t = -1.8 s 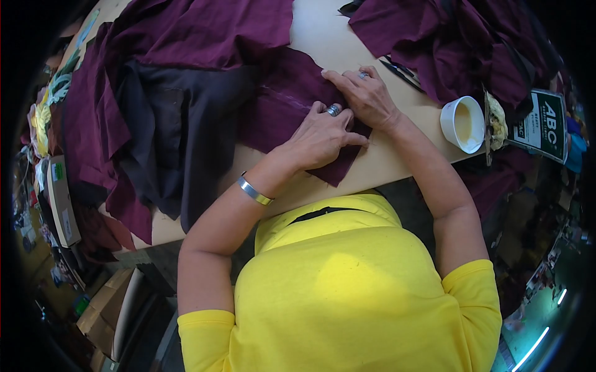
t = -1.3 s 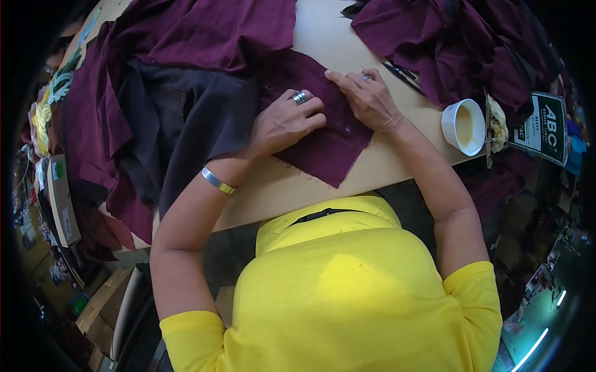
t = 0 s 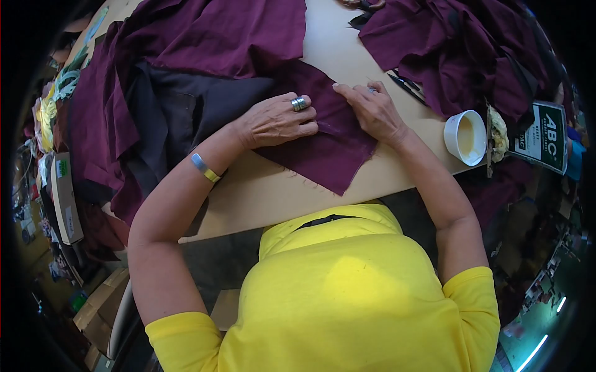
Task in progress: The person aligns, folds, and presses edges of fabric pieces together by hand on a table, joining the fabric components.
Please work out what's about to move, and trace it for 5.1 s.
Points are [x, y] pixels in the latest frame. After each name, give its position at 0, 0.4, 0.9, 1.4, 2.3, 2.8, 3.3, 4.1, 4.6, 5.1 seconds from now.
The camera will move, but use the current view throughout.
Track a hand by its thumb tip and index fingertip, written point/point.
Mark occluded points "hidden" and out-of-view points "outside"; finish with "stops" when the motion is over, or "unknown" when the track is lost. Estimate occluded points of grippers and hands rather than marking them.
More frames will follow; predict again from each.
maroon garment with dark gray lining: [237, 93] [237, 92] [242, 93] [243, 90] [242, 88] [240, 91] [241, 93] [237, 75] [243, 87] [250, 87]
left hand: [301, 129]/[309, 125] [296, 119]/[303, 113] [302, 125]/[309, 122] [291, 121]/[298, 115] [279, 116]/[289, 111] [280, 118]/[292, 113] [289, 122]/[297, 118] [266, 104]/[272, 97] [345, 148]/[360, 139] [347, 157]/[365, 147]
right hand: [352, 101]/[333, 85] [352, 100]/[335, 83] [346, 98]/[328, 77] [345, 97]/[328, 78] [345, 97]/[328, 80] [341, 98]/[326, 80] [313, 83]/[296, 45] [349, 89]/[344, 54] [369, 111]/[370, 79] [376, 122]/[373, 93]

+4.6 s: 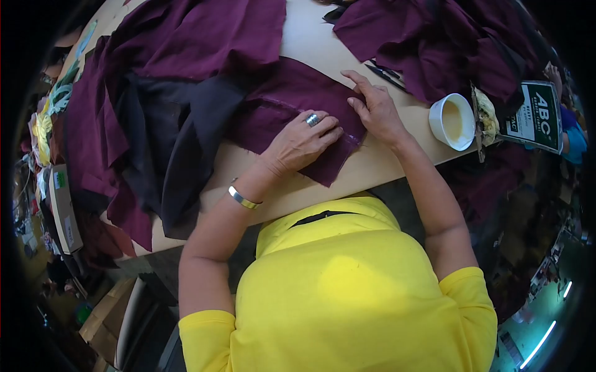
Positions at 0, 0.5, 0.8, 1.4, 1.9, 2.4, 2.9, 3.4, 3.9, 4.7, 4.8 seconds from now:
left hand: [325, 140]/[339, 131] [328, 149]/[345, 138] [326, 154]/[344, 141] [329, 156]/[347, 142] [331, 159]/[350, 144] [333, 170]/[358, 155] [320, 149]/[335, 134] [325, 155]/[341, 137] [317, 155]/[335, 135] stops
right hand: [348, 103]/[345, 70] [356, 113]/[348, 83] [357, 113]/[350, 84] [357, 113]/[349, 86] [358, 110]/[352, 85] [358, 112]/[350, 88] [346, 103]/[333, 68] [343, 100]/[330, 71] [344, 98]/[329, 62] [335, 95]/[321, 65] [336, 95]/[322, 65]

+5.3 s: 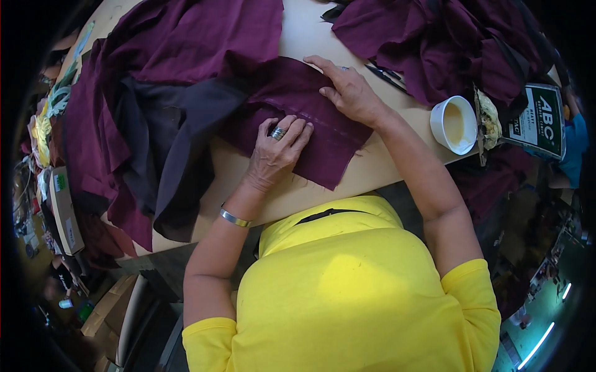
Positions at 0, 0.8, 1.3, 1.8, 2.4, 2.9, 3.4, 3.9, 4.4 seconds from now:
left hand: [295, 141]/[310, 126] [296, 144]/[312, 125] [287, 133]/[300, 116] [291, 142]/[315, 125] [280, 134]/[301, 116] [279, 136]/[302, 115] [277, 134]/[299, 114] [271, 131]/[284, 116] [276, 128]/[285, 104]
right hand: [322, 91]/[307, 59] [362, 146]/[342, 94] [314, 85]/[298, 52] [316, 86]/[298, 57] [316, 82]/[300, 48] [312, 98]/[301, 47] [332, 127]/[316, 69] [300, 83]/[289, 42] [303, 80]/[291, 45]

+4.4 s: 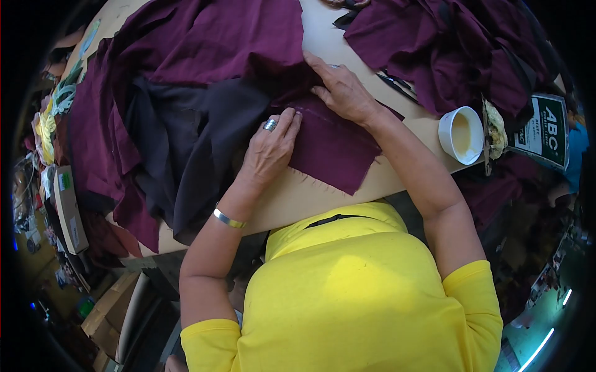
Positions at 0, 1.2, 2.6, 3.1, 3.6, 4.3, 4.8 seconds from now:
left hand: [287, 135]/[297, 111] [275, 137]/[287, 120] [278, 138]/[296, 117] [276, 138]/[295, 120] [257, 115]/[255, 110] [272, 129]/[278, 115] [271, 129]/[280, 115]
right hand: [315, 87]/[304, 52] [302, 87]/[296, 43] [309, 82]/[297, 39] [317, 94]/[301, 70] [302, 135]/[274, 123] [295, 84]/[301, 39] [281, 90]/[273, 38]

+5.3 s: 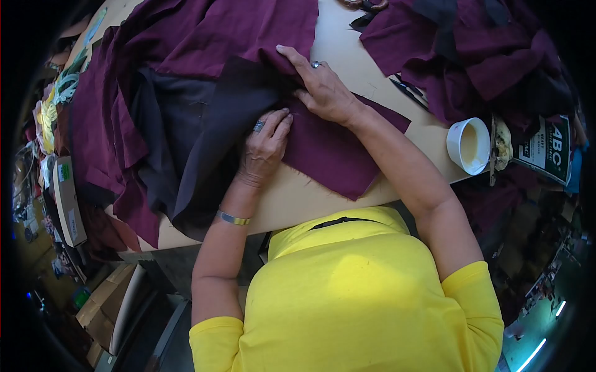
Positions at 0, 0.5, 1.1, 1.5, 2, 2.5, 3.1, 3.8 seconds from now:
left hand: [279, 130]/[292, 115] [279, 131]/[291, 119] [278, 129]/[291, 118] [261, 111]/[264, 100] [264, 101]/[267, 91] [264, 100]/[268, 90] [282, 94]/[268, 86] [285, 115]/[283, 85]
right hand: [295, 93]/[280, 46] [296, 90]/[299, 35] [313, 105]/[292, 72] [309, 129]/[277, 117] [305, 127]/[278, 113] [303, 128]/[275, 115] [313, 138]/[299, 121] [370, 162]/[356, 151]

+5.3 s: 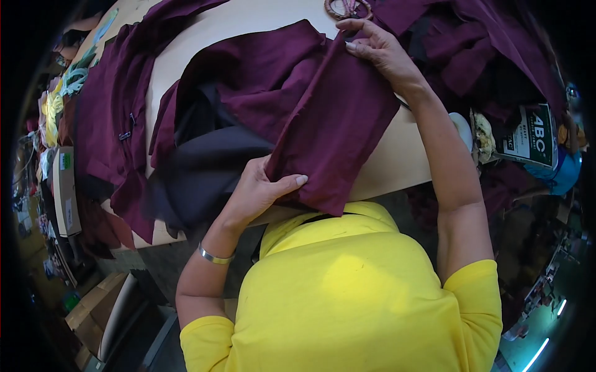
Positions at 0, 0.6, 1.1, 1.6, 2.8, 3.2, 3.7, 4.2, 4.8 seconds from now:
maroon garment with dark gray lining: [265, 121] [254, 126] [235, 148] [242, 115] [255, 121] [250, 124] [234, 133] [231, 115] [231, 108]
left hand: [306, 181]/[306, 170] [300, 177]/[301, 172] [328, 207]/[323, 197] [153, 174]/[155, 159] [116, 173]/[118, 166] [124, 173]/[126, 162] [121, 167]/[134, 165] [121, 144]/[115, 140] [168, 89]/[161, 83]
right hand: [345, 44]/[337, 27] [351, 69]/[345, 52] [255, 59]/[218, 33] [376, 112]/[396, 79] [385, 128]/[425, 97] [376, 122]/[367, 95] [322, 153]/[304, 144] [346, 40]/[348, 17] [285, 75]/[276, 25]

